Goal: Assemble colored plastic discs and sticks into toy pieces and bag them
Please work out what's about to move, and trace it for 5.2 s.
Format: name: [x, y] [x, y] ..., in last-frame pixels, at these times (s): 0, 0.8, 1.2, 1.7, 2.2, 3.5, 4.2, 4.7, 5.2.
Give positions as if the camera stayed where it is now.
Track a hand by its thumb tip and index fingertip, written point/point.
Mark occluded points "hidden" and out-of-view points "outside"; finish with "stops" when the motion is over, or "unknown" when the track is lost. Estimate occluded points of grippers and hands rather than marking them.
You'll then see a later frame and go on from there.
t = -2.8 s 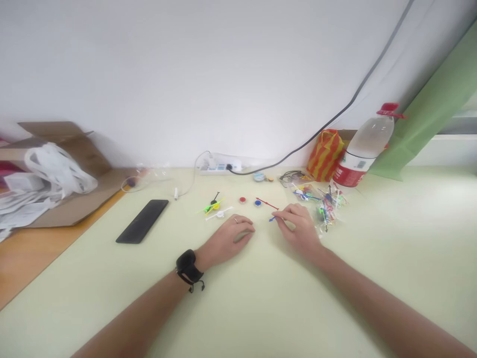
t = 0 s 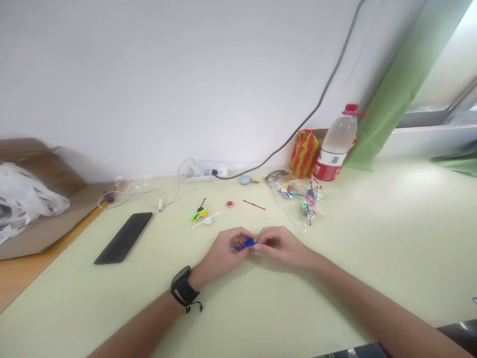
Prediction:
blue plastic stick: [246, 245] [248, 244] [245, 245] [245, 244] [251, 239] [248, 231] [259, 245] [252, 235] [254, 238]
blue plastic disc: [250, 242] [250, 242] [251, 241] [248, 240] [249, 235] [246, 229] [257, 245] [250, 234] [252, 237]
left hand: [256, 249]/[255, 243] [255, 247]/[260, 242] [254, 246]/[261, 240] [250, 244]/[254, 242] [251, 240]/[252, 230] [244, 233]/[244, 226] [256, 248]/[256, 241] [250, 239]/[248, 233] [252, 242]/[249, 236]
right hand: [254, 249]/[258, 256] [258, 253]/[254, 255] [259, 257]/[253, 254] [260, 253]/[255, 252] [264, 245]/[257, 241] [261, 241]/[268, 249] [262, 243]/[264, 237] [263, 236]/[260, 214] [265, 233]/[273, 243]

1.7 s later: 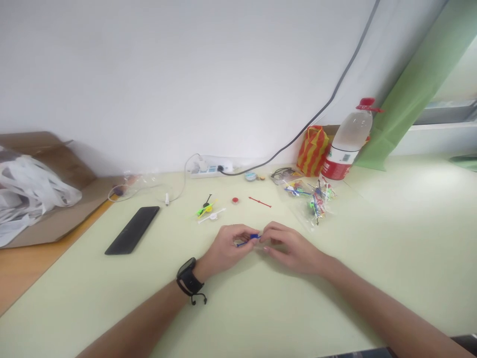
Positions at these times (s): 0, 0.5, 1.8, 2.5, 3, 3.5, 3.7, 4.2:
blue plastic stick: [251, 240] [257, 235] [254, 227] [265, 241] [259, 231] [260, 234] stops
blue plastic disc: [254, 237] [255, 231] [252, 225] [263, 241] [256, 231] [258, 233] stops
left hand: [257, 240]/[260, 238] [257, 237]/[258, 226] [251, 229]/[250, 222] [262, 244]/[263, 238] [257, 236]/[255, 230] [259, 239]/[256, 232] stops
right hand: [266, 250]/[261, 248] [271, 242]/[263, 237] [268, 238]/[274, 246] [269, 240]/[271, 234] [270, 233]/[267, 211] [273, 229]/[280, 240] [265, 239]/[273, 240] [270, 240]/[265, 219]

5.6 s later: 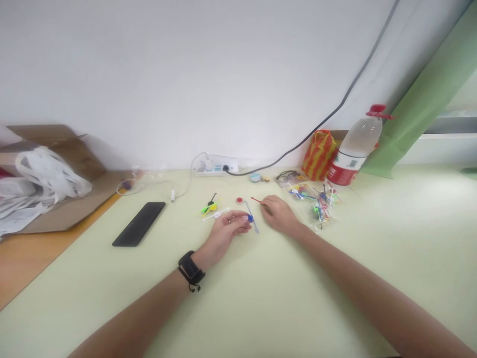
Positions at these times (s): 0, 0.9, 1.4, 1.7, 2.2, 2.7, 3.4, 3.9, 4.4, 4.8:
blue plastic stick: [252, 218] [252, 220] [252, 221] [252, 221] [252, 221] [251, 220] [263, 236] [271, 232] [237, 215] [233, 217]
blue plastic disc: [250, 219] [251, 221] [250, 221] [250, 221] [250, 222] [249, 221] [261, 234] [267, 232] [235, 217] [231, 216]
red plastic disc: [239, 200] [239, 200] [239, 200] [239, 200] [239, 200] [239, 200] [249, 199] [247, 199] [261, 203] [263, 232]
left hand: [249, 219]/[248, 216] [250, 221]/[250, 218] [250, 221]/[249, 219] [249, 221]/[249, 219] [249, 221]/[249, 219] [249, 220]/[249, 217] [250, 228]/[248, 226] [262, 256]/[273, 243] [235, 221]/[229, 230] [267, 248]/[270, 230]
right hand: [265, 209]/[260, 209] [258, 202]/[255, 201] [255, 204]/[249, 204] [257, 204]/[249, 206] [254, 205]/[245, 206] [257, 206]/[247, 207] [264, 203]/[259, 205] [261, 208]/[244, 197] [265, 208]/[260, 209] [273, 241]/[264, 245]

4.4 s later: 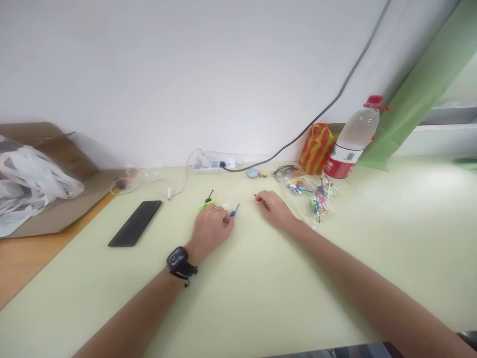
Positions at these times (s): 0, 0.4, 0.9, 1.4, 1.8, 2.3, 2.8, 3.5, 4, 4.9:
red plastic stick: hidden hidden hidden [259, 239] [261, 232] [258, 224] [261, 229] [260, 230] [259, 232] [260, 226]
red plastic disc: [258, 199] [261, 227] [259, 234] [258, 235] [257, 231] [259, 228] [259, 230] [258, 229] [258, 231] [258, 226]
left hand: [232, 217]/[227, 227] [265, 243]/[268, 225] [262, 239]/[265, 231] [263, 241]/[263, 238] [262, 236]/[262, 233] [263, 235]/[263, 231] [264, 236]/[264, 232] [264, 236]/[262, 232] [263, 236]/[258, 235] [259, 231]/[255, 225]
right hand: [262, 204]/[257, 205] [271, 236]/[262, 240] [270, 235]/[257, 236] [266, 244]/[268, 245] [272, 231]/[265, 236] [268, 233]/[262, 229] [270, 233]/[265, 237] [268, 231]/[265, 233] [267, 232]/[269, 236] [274, 220]/[286, 245]

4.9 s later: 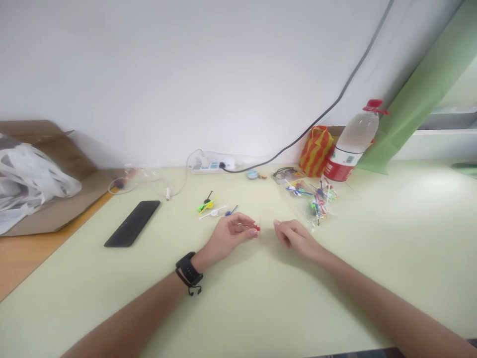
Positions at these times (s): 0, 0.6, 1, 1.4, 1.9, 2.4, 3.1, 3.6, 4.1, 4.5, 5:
white disc-and-stick spinner: [214, 213] [214, 213] [214, 213] [214, 213] [214, 213] [214, 213] [214, 213] [214, 213] [214, 213] [222, 210] [247, 239]
blue plastic stick: [232, 212] [232, 212] [232, 212] [232, 212] [232, 212] [232, 212] [232, 212] [232, 212] [232, 212] [232, 212] [257, 238]
blue plastic disc: [228, 213] [228, 213] [228, 213] [228, 213] [228, 213] [228, 213] [228, 213] [228, 213] [228, 213] [228, 213] [257, 237]
red plastic stick: [259, 228] [262, 232] [260, 232] [258, 227] [256, 225] [250, 215] [251, 216] [257, 227] [257, 229] [257, 230] [260, 242]
red plastic disc: [257, 228] [260, 231] [257, 228] [255, 226] [254, 225] [248, 217] [249, 217] [255, 228] [257, 229] [257, 230] [262, 240]
green disc-and-stick spinner: [202, 208] [202, 208] [202, 208] [202, 208] [202, 208] [202, 208] [202, 208] [202, 208] [202, 208] [209, 205] [246, 235]
yellow disc-and-stick spinner: [209, 205] [209, 205] [209, 205] [209, 205] [209, 205] [209, 205] [209, 205] [209, 205] [209, 205] [214, 204] [253, 232]
black disc-and-stick spinner: [206, 201] [206, 201] [206, 201] [206, 201] [206, 201] [206, 201] [206, 201] [206, 201] [206, 201] [208, 200] [255, 226]
left hand: [258, 233]/[255, 227] [260, 236]/[258, 230] [257, 231]/[255, 226] [255, 227]/[254, 224] [253, 224]/[252, 222] [251, 223]/[246, 220] [252, 225]/[248, 221] [257, 234]/[256, 232] [251, 233]/[259, 233] [219, 202]/[214, 194] [257, 245]/[263, 220]
right hand: [273, 222]/[286, 248] [263, 236]/[266, 238] [270, 233]/[267, 222] [274, 223]/[286, 246] [271, 222]/[274, 241] [272, 221]/[275, 240] [275, 217]/[278, 236] [274, 218]/[277, 237] [271, 226]/[275, 240] [271, 234]/[265, 231] [267, 243]/[260, 239]

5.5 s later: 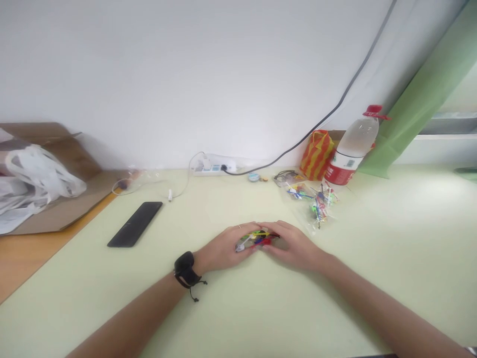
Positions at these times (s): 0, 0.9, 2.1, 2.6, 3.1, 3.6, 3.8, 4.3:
white disc-and-stick spinner: [241, 245] [251, 239] [254, 248] [243, 241] [240, 238] [247, 241] [249, 240] [245, 238]
blue plastic stick: [256, 242] [257, 242] [254, 254] [255, 247] [256, 246] [254, 246] [254, 244] [251, 240]
red plastic stick: [268, 240] hidden [269, 247] [264, 252] [264, 252] [268, 252] [266, 251] hidden
red plastic disc: [267, 242] hidden [265, 251] [268, 255] [268, 253] [270, 251] [268, 251] hidden
green disc-and-stick spinner: [247, 238] [248, 233] [260, 240] [260, 239] [257, 238] [253, 237] [252, 237] [248, 235]
yellow disc-and-stick spinner: [254, 236] [260, 232] stops
black disc-and-stick spinner: [261, 233] [267, 236] [269, 242] [277, 237] [274, 238] [266, 234] [264, 231] [266, 230]
left hand: [258, 251]/[268, 229] [253, 237]/[255, 230] [258, 242]/[257, 247] [258, 245]/[260, 247] [256, 239]/[259, 242] [260, 262]/[266, 228] [260, 255]/[267, 232] [256, 245]/[264, 235]
right hand: [266, 249]/[257, 227] [268, 243]/[271, 242] [268, 258]/[263, 246] [267, 249]/[265, 243] [267, 260]/[264, 243] [269, 256]/[271, 257] [270, 254]/[271, 260] [265, 263]/[269, 261]

